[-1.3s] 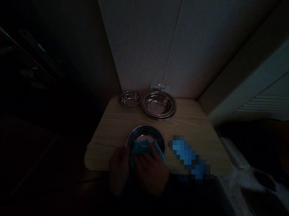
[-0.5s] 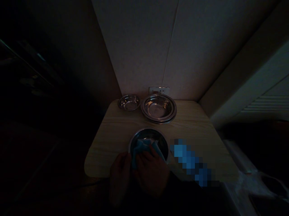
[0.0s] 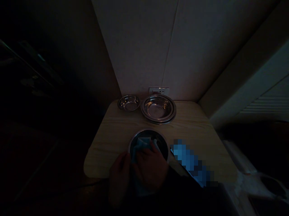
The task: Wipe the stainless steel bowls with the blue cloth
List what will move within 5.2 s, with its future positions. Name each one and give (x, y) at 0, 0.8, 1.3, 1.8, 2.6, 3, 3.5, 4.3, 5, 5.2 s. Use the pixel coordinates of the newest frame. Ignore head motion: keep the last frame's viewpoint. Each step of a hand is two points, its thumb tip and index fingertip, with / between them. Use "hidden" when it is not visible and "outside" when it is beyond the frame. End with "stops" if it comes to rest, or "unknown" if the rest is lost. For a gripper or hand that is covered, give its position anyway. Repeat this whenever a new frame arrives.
stainless steel bowl: (149, 151) (150, 150) (151, 150) (149, 145) (147, 148) (150, 149) (149, 150) (147, 148) (147, 149) (145, 148)
blue cloth: (144, 152) (145, 147) (147, 156) (146, 146) (145, 150) (147, 153) (146, 153) (144, 150) stops
left hand: (130, 154)/(131, 153) (131, 153)/(132, 152) (132, 151)/(133, 151) (128, 160)/(131, 154) (131, 157)/(132, 153) (132, 159)/(133, 154) (130, 159)/(131, 154) (130, 161)/(131, 156) (132, 162)/(132, 157) (128, 162)/(130, 158)
right hand: (133, 163)/(135, 159) (139, 150)/(140, 148) (140, 168)/(140, 164) (134, 155)/(135, 148) (132, 167)/(131, 153) (136, 171)/(134, 156) (135, 172)/(134, 155) (133, 165)/(133, 153) (134, 167)/(133, 156) (131, 167)/(131, 155)

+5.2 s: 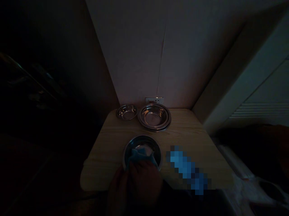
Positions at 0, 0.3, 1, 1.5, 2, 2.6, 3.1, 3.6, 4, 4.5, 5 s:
stainless steel bowl: (142, 156) (143, 157) (142, 157) (142, 157) (143, 158) (145, 158) (145, 159) (148, 160) (145, 160) (146, 160) (147, 161)
blue cloth: (141, 158) (142, 159) (142, 159) (141, 159) (142, 160) (144, 161) (145, 162) (146, 164) (143, 164) (143, 166) (142, 173)
left hand: (126, 171)/(127, 167) (126, 173)/(127, 168) (125, 171)/(124, 166) (124, 169)/(124, 162) (127, 169)/(124, 160) (128, 168)/(123, 160) (128, 167)/(124, 159) (126, 166)/(125, 158) (123, 166)/(122, 159) (126, 169)/(127, 161) (128, 165)/(128, 158)
right hand: (129, 176)/(129, 164) (131, 176)/(131, 169) (130, 179)/(132, 171) (129, 180)/(132, 169) (130, 180)/(131, 169) (132, 181)/(133, 170) (131, 186)/(133, 172) (135, 190)/(136, 175) (131, 188)/(133, 172) (133, 190)/(134, 176) (133, 170)/(136, 162)

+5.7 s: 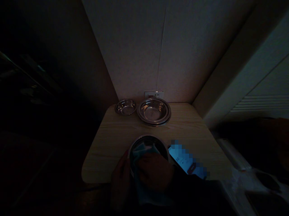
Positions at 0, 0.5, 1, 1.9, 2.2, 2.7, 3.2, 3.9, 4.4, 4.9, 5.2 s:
blue cloth: (143, 168) (148, 160) (146, 167) (148, 172) (143, 178) (145, 162) (159, 172) (146, 166) (146, 162) (145, 164) (139, 167)
right hand: (139, 173)/(139, 170) (148, 153)/(148, 152) (145, 170)/(144, 169) (149, 157)/(150, 164) (141, 171)/(141, 169) (142, 153)/(141, 154) (154, 163)/(154, 165) (144, 169)/(141, 168) (144, 155)/(143, 152) (143, 169)/(139, 166) (134, 160)/(131, 147)

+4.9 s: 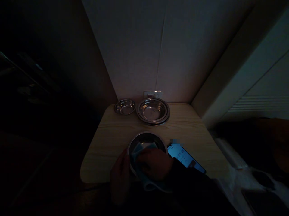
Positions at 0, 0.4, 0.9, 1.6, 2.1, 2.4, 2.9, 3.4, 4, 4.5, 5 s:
stainless steel bowl: (148, 154) (147, 152) (147, 150) (147, 149) (147, 150) (146, 152) (143, 151) (142, 153) (143, 152) (141, 151) (145, 152)
blue cloth: (144, 163) (138, 166) (137, 155) (143, 159) (145, 160) (140, 159) (141, 160) (140, 163) (140, 161) (140, 159) (142, 156)
right hand: (142, 168)/(138, 165) (133, 159)/(130, 146) (132, 157)/(130, 147) (136, 166)/(132, 159) (138, 169)/(133, 163) (134, 168)/(131, 161) (133, 170)/(130, 164) (133, 173)/(130, 167) (134, 170)/(132, 165) (131, 169)/(130, 165) (131, 165)/(131, 160)

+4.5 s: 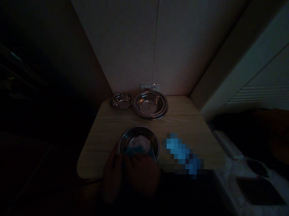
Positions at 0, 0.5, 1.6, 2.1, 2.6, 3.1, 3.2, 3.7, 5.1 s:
stainless steel bowl: (138, 146) (142, 147) (146, 147) (147, 150) (145, 146) (143, 145) (142, 145) (144, 147) (146, 150)
blue cloth: (136, 154) (139, 151) (142, 153) (143, 155) (141, 151) (139, 149) (139, 150) (140, 153) (142, 160)
left hand: (120, 153)/(117, 145) (123, 149)/(122, 142) (126, 149)/(126, 143) (126, 150)/(128, 143) (129, 153)/(125, 143) (126, 152)/(123, 144) (124, 151)/(122, 144) (126, 151)/(125, 143) (126, 150)/(126, 145)
right hand: (127, 164)/(127, 160) (127, 160)/(128, 155) (132, 160)/(132, 154) (134, 164)/(133, 157) (132, 160)/(131, 152) (130, 158)/(129, 151) (128, 159)/(129, 153) (131, 164)/(131, 158) (135, 175)/(134, 163)

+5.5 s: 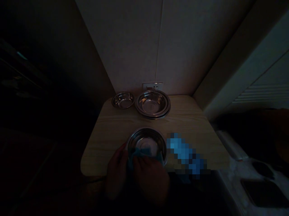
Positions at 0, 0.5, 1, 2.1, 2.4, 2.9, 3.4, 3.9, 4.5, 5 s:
blue cloth: (142, 157) (141, 156) (143, 158) (143, 173) (136, 163) (137, 158) (140, 159) (142, 159) (142, 163) (145, 174)
left hand: (126, 149)/(127, 144) (126, 148)/(126, 144) (127, 151)/(128, 148) (128, 148)/(130, 144) (129, 148)/(130, 144) (128, 148)/(129, 143) (129, 144)/(130, 141) (127, 154)/(128, 152) (129, 149)/(129, 145) (129, 151)/(130, 146)
right hand: (135, 169)/(134, 160) (134, 166)/(133, 158) (135, 169)/(134, 161) (147, 159)/(147, 165) (138, 156)/(137, 155) (135, 165)/(134, 162) (132, 179)/(135, 165) (132, 174)/(136, 167) (137, 182)/(140, 172) (144, 159)/(150, 160)

